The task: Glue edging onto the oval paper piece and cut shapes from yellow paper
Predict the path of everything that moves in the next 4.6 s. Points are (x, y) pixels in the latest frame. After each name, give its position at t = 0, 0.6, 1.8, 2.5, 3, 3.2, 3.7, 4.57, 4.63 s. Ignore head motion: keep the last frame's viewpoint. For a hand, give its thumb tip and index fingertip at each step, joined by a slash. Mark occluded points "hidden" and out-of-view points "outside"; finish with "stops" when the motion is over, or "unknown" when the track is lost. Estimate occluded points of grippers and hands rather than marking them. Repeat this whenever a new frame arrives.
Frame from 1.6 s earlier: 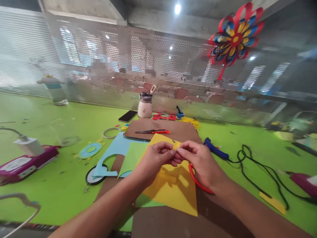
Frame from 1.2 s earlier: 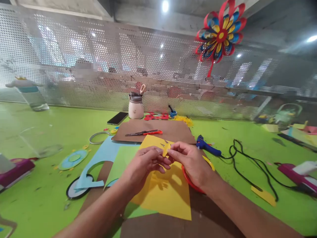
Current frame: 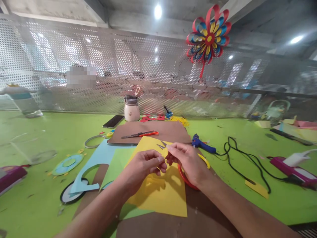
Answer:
small yellow paper cutout: (165, 153) (168, 160) (164, 152) (166, 155) (166, 158) (166, 159) (164, 168) (165, 172) (165, 172)
large yellow paper sheet: (160, 181) (160, 181) (160, 181) (160, 181) (160, 181) (160, 181) (160, 181) (168, 178) (166, 179)
left hand: (165, 158)/(165, 165) (165, 163)/(166, 168) (163, 154)/(163, 161) (152, 152)/(154, 152) (85, 129)/(85, 130) (91, 146)/(90, 149) (112, 164)/(113, 166) (150, 152)/(157, 148) (151, 153)/(158, 147)
right hand: (168, 148)/(167, 154) (171, 164)/(168, 158) (170, 146)/(167, 153) (166, 153)/(168, 156) (165, 157)/(167, 158) (166, 157)/(167, 159) (165, 165)/(166, 168) (165, 168)/(165, 172) (165, 168)/(165, 172)

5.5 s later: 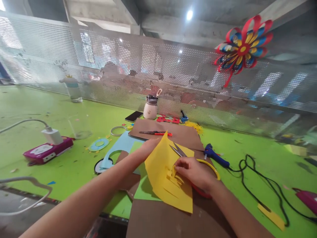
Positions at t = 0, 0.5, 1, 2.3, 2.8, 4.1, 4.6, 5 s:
small yellow paper cutout: (174, 171) (175, 168) hidden (184, 147) (180, 149) stops
oval paper piece, blue and green with brown back: (143, 144) (134, 137) (162, 133) (170, 158) (173, 160) stops
right hand: (175, 168)/(175, 171) (176, 165)/(176, 167) (170, 170)/(166, 171) (188, 144)/(186, 147) (182, 149)/(180, 150) (183, 148)/(181, 150) (185, 145)/(183, 151) (184, 145)/(183, 152)

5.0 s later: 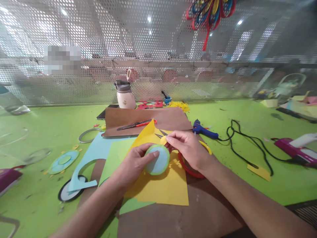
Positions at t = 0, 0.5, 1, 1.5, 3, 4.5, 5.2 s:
small yellow paper cutout: (163, 140) (162, 139) (163, 140) (166, 139) (155, 149) (141, 148) (146, 150)
oval paper piece, blue and green with brown back: (157, 159) (156, 158) (157, 160) (158, 156) (151, 150) (142, 147) (148, 149)
blue hot glue gun: (204, 130) (204, 130) (204, 130) (204, 130) (204, 130) (197, 128) (192, 127)
left hand: (162, 152)/(165, 149) (160, 151)/(163, 149) (161, 152)/(163, 153) (161, 154)/(158, 140) (155, 145)/(156, 148) (144, 141)/(142, 144) (149, 143)/(142, 148)
right hand: (165, 137)/(167, 145) (166, 142)/(163, 141) (162, 145)/(162, 148) (163, 142)/(166, 147) (154, 149)/(156, 156) (199, 133)/(201, 133) (190, 134)/(183, 135)

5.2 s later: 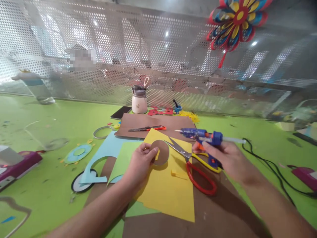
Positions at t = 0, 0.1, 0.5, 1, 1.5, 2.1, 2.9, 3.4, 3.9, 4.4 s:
blue hot glue gun: (206, 138) (195, 145) (185, 151) (186, 152) (187, 151) (187, 151) (187, 151) (188, 151) (186, 152) (204, 139)
left hand: (161, 147)/(153, 151) (162, 148)/(154, 151) (163, 148)/(158, 147) (165, 149)/(159, 148) stops
right hand: (204, 145)/(196, 145) (195, 155)/(187, 152) (186, 160)/(180, 158) (187, 161)/(183, 160) (188, 161)/(184, 160) (188, 161)/(185, 162) (188, 161)/(185, 162) (188, 160)/(185, 162) (189, 162)/(185, 161) (199, 143)/(201, 140)

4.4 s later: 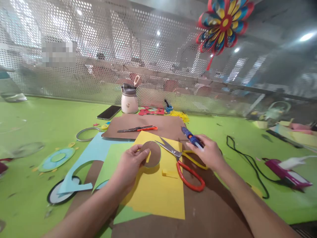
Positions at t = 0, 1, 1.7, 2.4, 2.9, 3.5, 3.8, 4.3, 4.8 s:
small yellow paper cutout: (149, 157) (155, 159) (157, 154) (155, 156) (158, 156) (163, 154) (167, 156) (165, 157) (164, 159)
oval paper piece, blue and green with brown back: (151, 154) (156, 160) (158, 160) (156, 164) (157, 168) (159, 168) (157, 165) (159, 168) (160, 170)
blue hot glue gun: (194, 139) (191, 146) stops
left hand: (153, 149)/(150, 151) (158, 153)/(153, 156) (162, 159)/(156, 154) (161, 163)/(156, 147) (163, 163)/(158, 158) (164, 164)/(161, 158) (159, 160)/(157, 151) (157, 164)/(160, 165) (162, 164)/(162, 169)
right hand: (189, 143)/(190, 140) (156, 163)/(158, 137) (160, 158)/(160, 144) (163, 159)/(155, 154) (162, 159)/(156, 148) (165, 152)/(166, 153) (169, 153)/(165, 147) (167, 155)/(165, 151) (165, 155)/(166, 152)

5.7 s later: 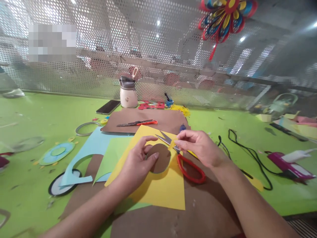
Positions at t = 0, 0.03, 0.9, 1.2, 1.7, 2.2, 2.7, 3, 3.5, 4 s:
small yellow paper cutout: (173, 143) (173, 144) (168, 147) (167, 149) (167, 149) (166, 150) (163, 144) (160, 140) (164, 139) (169, 138)
oval paper piece, blue and green with brown back: (159, 159) (159, 159) (162, 162) (162, 162) (162, 163) (161, 164) (157, 161) (156, 160) (151, 165) (154, 156)
left hand: (160, 154)/(158, 142) (160, 154)/(158, 140) (166, 157)/(162, 150) (165, 156)/(161, 151) (166, 153)/(161, 152) (165, 155)/(159, 154) (162, 149)/(156, 149) (158, 146)/(157, 147) (159, 155)/(166, 138) (154, 147)/(162, 148)
right hand: (174, 143)/(175, 145) (174, 143)/(176, 145) (168, 144)/(172, 148) (168, 144)/(171, 148) (167, 145)/(170, 148) (166, 145)/(170, 149) (167, 143)/(170, 154) (166, 149)/(166, 157) (159, 162)/(157, 157) (163, 155)/(166, 156)

